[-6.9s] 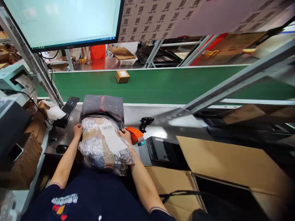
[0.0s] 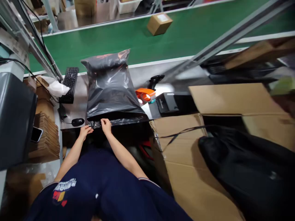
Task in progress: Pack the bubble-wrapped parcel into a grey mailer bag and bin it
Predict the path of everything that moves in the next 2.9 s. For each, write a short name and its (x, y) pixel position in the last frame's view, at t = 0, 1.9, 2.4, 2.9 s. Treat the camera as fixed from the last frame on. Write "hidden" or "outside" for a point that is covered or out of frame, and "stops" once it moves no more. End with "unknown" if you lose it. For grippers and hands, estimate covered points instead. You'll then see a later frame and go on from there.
grey mailer bag: (111, 91) hidden (99, 94) (99, 94)

